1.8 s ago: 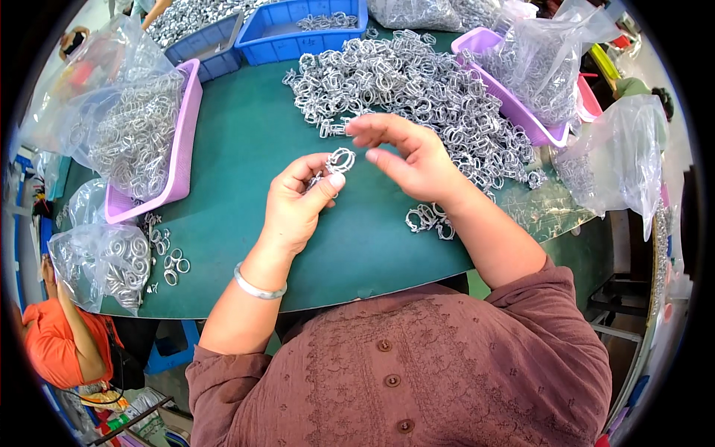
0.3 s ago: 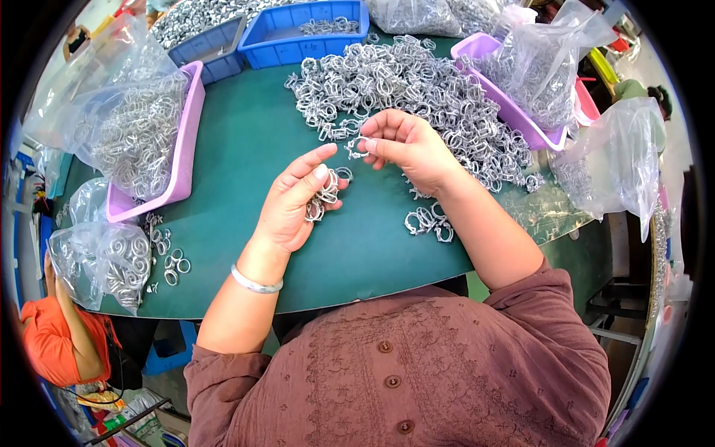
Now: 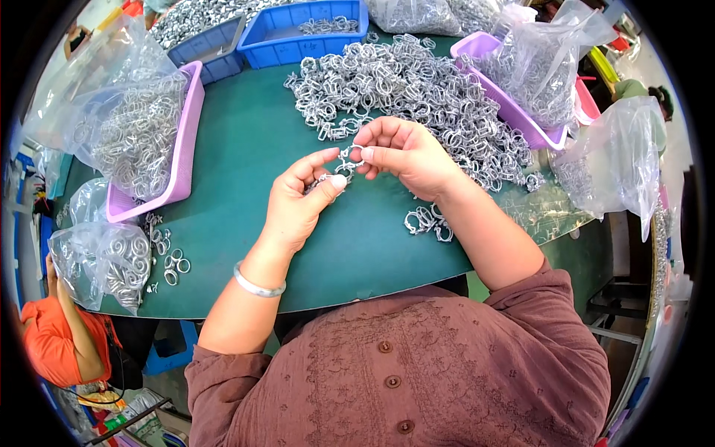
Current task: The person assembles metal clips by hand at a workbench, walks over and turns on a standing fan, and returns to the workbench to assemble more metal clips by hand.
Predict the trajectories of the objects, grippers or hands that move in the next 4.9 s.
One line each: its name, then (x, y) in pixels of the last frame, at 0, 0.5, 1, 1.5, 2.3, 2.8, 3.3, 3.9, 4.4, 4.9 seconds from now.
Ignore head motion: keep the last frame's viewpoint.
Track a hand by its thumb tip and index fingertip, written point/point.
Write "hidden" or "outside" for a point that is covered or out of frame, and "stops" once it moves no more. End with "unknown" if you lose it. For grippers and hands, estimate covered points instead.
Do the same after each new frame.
bunch of metal clips: (328, 181) (333, 192) (333, 190) (336, 187) (328, 187) (335, 192) (234, 109) hidden hidden hidden
metal ring clip: (352, 156) (349, 167) (346, 166) (346, 161) (349, 160) (344, 164) (243, 83) hidden hidden hidden
metal ring clip: hidden hidden hidden hidden hidden hidden (348, 176) (348, 176) (354, 177) (346, 147)
left hand: (340, 176)/(338, 154) (334, 171)/(341, 176) (332, 171)/(339, 171) (335, 173)/(339, 166) (341, 179)/(339, 159) (334, 176)/(340, 163) (228, 103)/(228, 83) (82, 83)/(79, 83) (203, 78)/(203, 59) (345, 158)/(348, 146)
right hand: (364, 152)/(358, 143) (360, 161)/(353, 154) (359, 164)/(350, 157) (362, 167)/(352, 157) (363, 172)/(351, 141) (359, 175)/(349, 147) (367, 171)/(360, 153) (364, 180)/(349, 165) (368, 181)/(363, 177) (363, 162)/(363, 150)

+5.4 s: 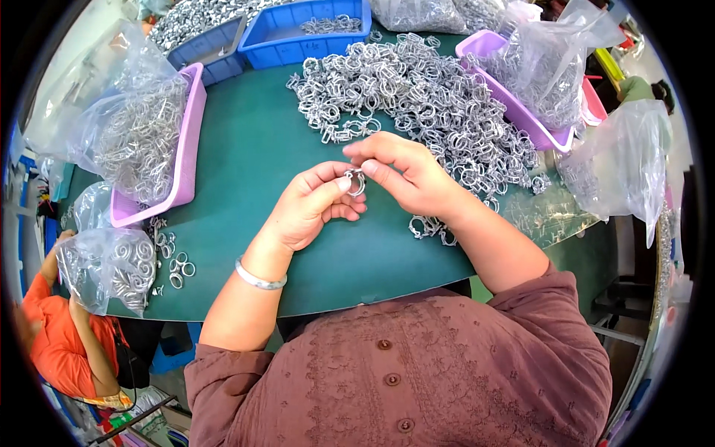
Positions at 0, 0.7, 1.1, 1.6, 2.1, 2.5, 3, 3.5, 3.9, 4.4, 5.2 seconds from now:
metal ring clip: (354, 182) (352, 181) (349, 178) (351, 174) (346, 169) (338, 177) (334, 169) (285, 142) (120, 85) hidden hidden
left hand: (341, 175)/(356, 173) (336, 164)/(358, 191) (331, 161)/(352, 189) (339, 171)/(348, 183) (331, 166)/(341, 160) (325, 176)/(327, 170) (321, 165)/(328, 159) (277, 138)/(282, 126) (122, 91)/(123, 66) unknown
right hand: (368, 165)/(355, 155) (365, 169)/(360, 167) (367, 162)/(356, 165) (366, 167)/(356, 165) (367, 169)/(355, 151) (357, 182)/(346, 165) (384, 181)/(375, 163) (529, 210)/(533, 197) (532, 218)/(540, 206) (527, 213)/(543, 201) (538, 264)/(544, 246)

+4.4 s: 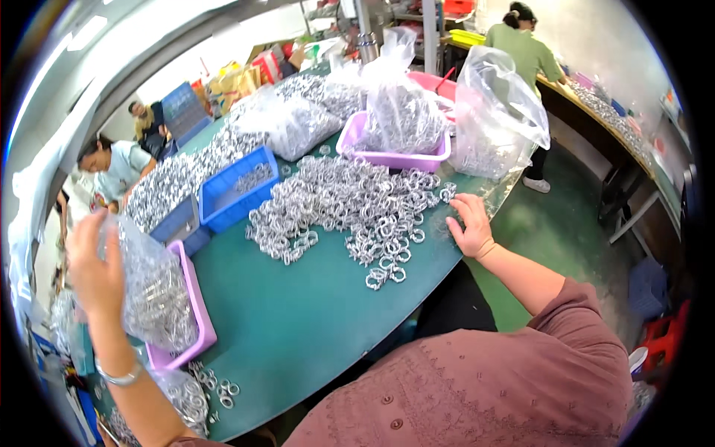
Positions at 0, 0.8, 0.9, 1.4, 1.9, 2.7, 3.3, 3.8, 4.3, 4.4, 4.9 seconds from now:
black standing fan: (372, 43) (372, 43) (372, 43) (372, 43) (372, 43) (372, 43) (372, 43) (364, 37) stops
left hand: (110, 236)/(100, 220) (493, 223)/(494, 209) (491, 230)/(483, 217) (551, 210)/(540, 197) (535, 147)/(522, 144) (510, 140)/(492, 147) (472, 139)/(457, 151) (450, 110)/(441, 123) stops
right hand: (451, 220)/(453, 202) (483, 244)/(476, 230) (514, 241)/(507, 230) (594, 236)/(590, 232) (556, 154)/(551, 153) (507, 108)/(501, 109) (433, 74)/(427, 71) (373, 58)/(372, 53) (369, 61)/(368, 57) (369, 60)/(368, 57) (364, 59)/(362, 55)

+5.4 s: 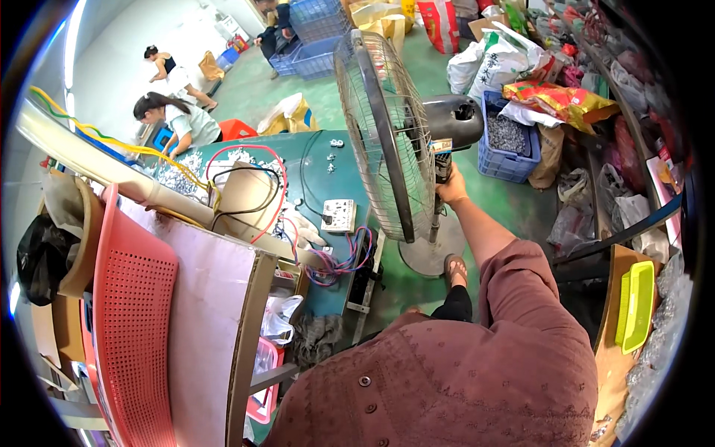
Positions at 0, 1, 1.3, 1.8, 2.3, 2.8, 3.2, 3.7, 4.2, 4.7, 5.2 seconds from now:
black standing fan: (425, 151) (420, 146) (391, 268) stops
left hand: (326, 382)/(320, 378) (325, 401)/(322, 399) (317, 427)/(316, 426) outside outside outside outside (205, 440)/(207, 439) (165, 377)/(163, 371) (163, 334)/(161, 328) (167, 335)/(166, 326)
right hand: (426, 182)/(439, 165) (426, 190)/(443, 163) (449, 239)/(463, 216) (394, 339)/(399, 333) (370, 378)/(375, 374) (349, 443)/(355, 443) (297, 438)/(301, 434) (197, 390)/(196, 385) (179, 364)/(174, 355) (179, 347)/(179, 339) unknown

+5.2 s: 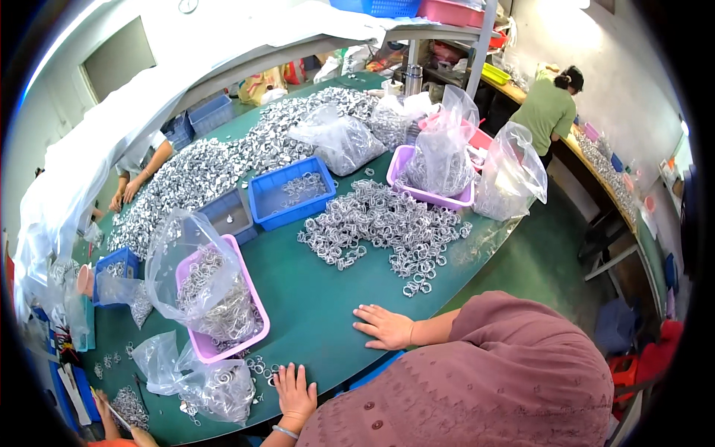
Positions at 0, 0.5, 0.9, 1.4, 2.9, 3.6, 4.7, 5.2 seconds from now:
metal ring clip: hidden hidden hidden hidden (326, 297) (323, 296) (321, 295) (549, 138)
left hand: (314, 385)/(301, 368) (309, 387)/(294, 371) (308, 385)/(295, 367) (314, 359)/(309, 348) (321, 306)/(312, 292) (326, 303)/(323, 292) stops

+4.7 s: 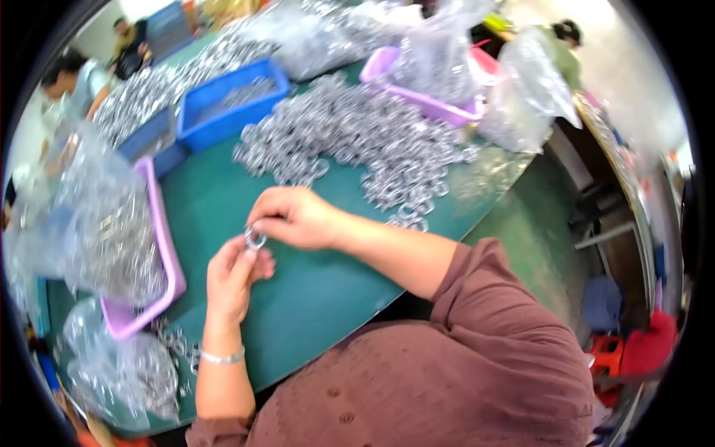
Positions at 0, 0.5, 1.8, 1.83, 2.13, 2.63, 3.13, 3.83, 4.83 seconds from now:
metal ring clip: (255, 237) (589, 50) hidden hidden hidden hidden hidden hidden hidden
metal ring clip: hidden (307, 222) (268, 238) (267, 240) (268, 243) (268, 243) (269, 238) (266, 239) (245, 233)
left hand: (253, 250)/(258, 237) (261, 254)/(261, 241) (258, 246)/(271, 241) (256, 247)/(271, 242) (253, 249)/(272, 245) (241, 240)/(271, 249) (266, 253)/(265, 238) (262, 251)/(263, 233) (232, 241)/(261, 236)
right hand: (264, 225)/(258, 220) (569, 42)/(572, 38) (276, 251)/(260, 226) (278, 249)/(261, 225) (278, 240)/(266, 230) (278, 239)/(267, 230) (281, 240)/(266, 225) (281, 243)/(266, 227) (303, 215)/(296, 204)

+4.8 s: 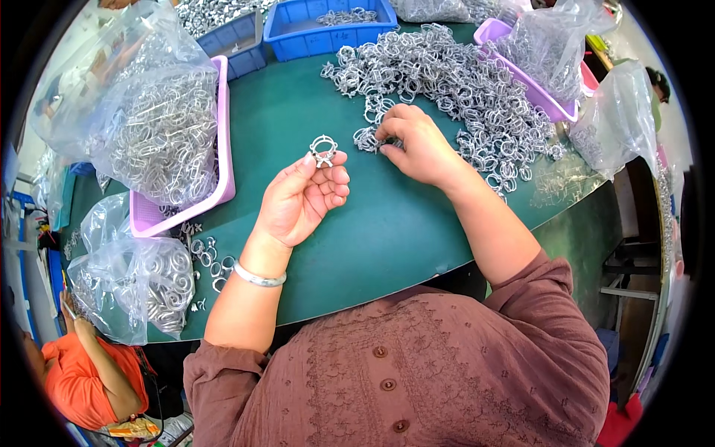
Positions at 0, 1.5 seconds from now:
metal ring clip: (323, 150) (316, 180)
metal ring clip: (368, 139) (344, 158)
left hand: (308, 154)/(341, 157) (342, 176)/(336, 158)
right hand: (386, 150)/(383, 137) (367, 160)/(364, 154)

